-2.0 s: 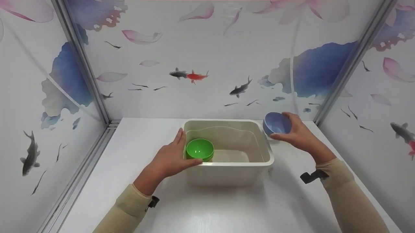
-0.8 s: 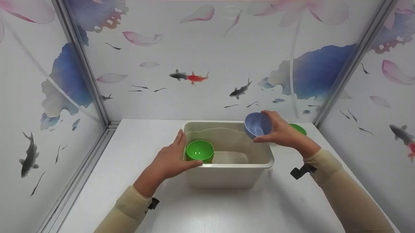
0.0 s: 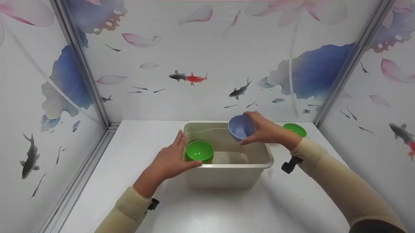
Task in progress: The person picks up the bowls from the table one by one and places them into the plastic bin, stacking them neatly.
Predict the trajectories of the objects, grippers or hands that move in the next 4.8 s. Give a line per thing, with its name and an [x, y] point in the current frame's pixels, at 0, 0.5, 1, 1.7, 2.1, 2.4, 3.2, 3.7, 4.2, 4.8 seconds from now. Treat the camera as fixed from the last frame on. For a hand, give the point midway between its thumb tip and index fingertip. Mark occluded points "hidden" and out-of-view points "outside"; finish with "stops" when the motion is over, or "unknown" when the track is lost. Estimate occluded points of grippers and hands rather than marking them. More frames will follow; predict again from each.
blue bowl: [241, 128] [237, 126] [227, 126] [216, 126] [211, 127] [208, 129] [203, 134] [200, 144] [198, 146] [199, 149]
right hand: [245, 129] [240, 128] [230, 128] [219, 128] [214, 129] [211, 131] [207, 136] [202, 144] [201, 146] [203, 151]

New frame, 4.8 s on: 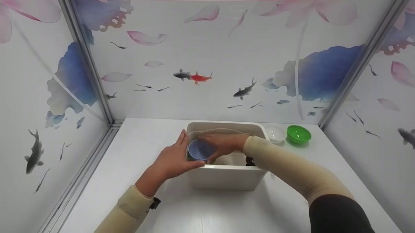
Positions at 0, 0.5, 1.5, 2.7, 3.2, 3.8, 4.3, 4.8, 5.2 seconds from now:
right hand: [206, 151] [206, 151] [210, 148] [260, 130] [283, 138] [290, 142] [298, 139] [304, 137] [306, 136]

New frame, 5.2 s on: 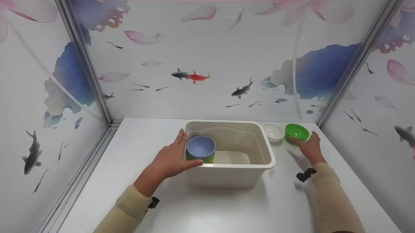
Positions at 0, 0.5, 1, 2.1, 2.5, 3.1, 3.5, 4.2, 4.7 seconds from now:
green bowl: [296, 133] [296, 133] [296, 132] [297, 131] [297, 132] [300, 131] [299, 132] [289, 129] [287, 127]
right hand: [304, 135] [304, 135] [302, 134] [301, 134] [301, 135] [304, 134] [304, 133] [294, 131] [293, 129]

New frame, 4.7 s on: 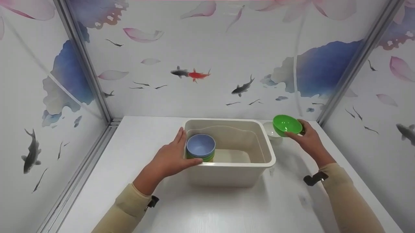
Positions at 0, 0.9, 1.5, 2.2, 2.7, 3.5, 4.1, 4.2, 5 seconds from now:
green bowl: [287, 126] [280, 119] [272, 118] [261, 118] [251, 118] [235, 118] [224, 117] [224, 118] [212, 120]
right hand: [293, 127] [287, 120] [278, 120] [267, 120] [258, 120] [243, 119] [232, 118] [231, 118] [220, 120]

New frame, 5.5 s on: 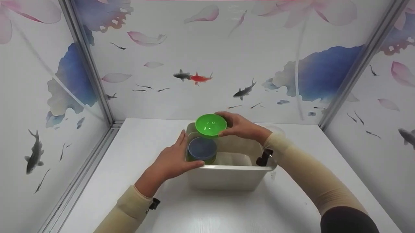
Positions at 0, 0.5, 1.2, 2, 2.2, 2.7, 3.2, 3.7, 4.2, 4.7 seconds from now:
green bowl: [211, 126] [208, 130] [204, 138] [202, 142] [201, 144] [202, 146] stops
right hand: [219, 125] [215, 130] [211, 137] [207, 142] [207, 143] [208, 146] [208, 147] [212, 147] [227, 132] [261, 120]

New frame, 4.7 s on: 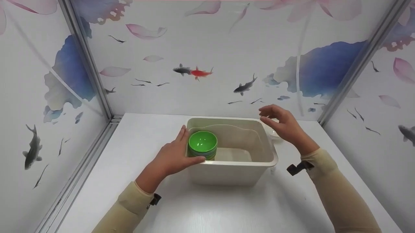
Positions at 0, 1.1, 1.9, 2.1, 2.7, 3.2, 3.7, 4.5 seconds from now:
right hand: [262, 116] [284, 135] [283, 132] [282, 132] unknown

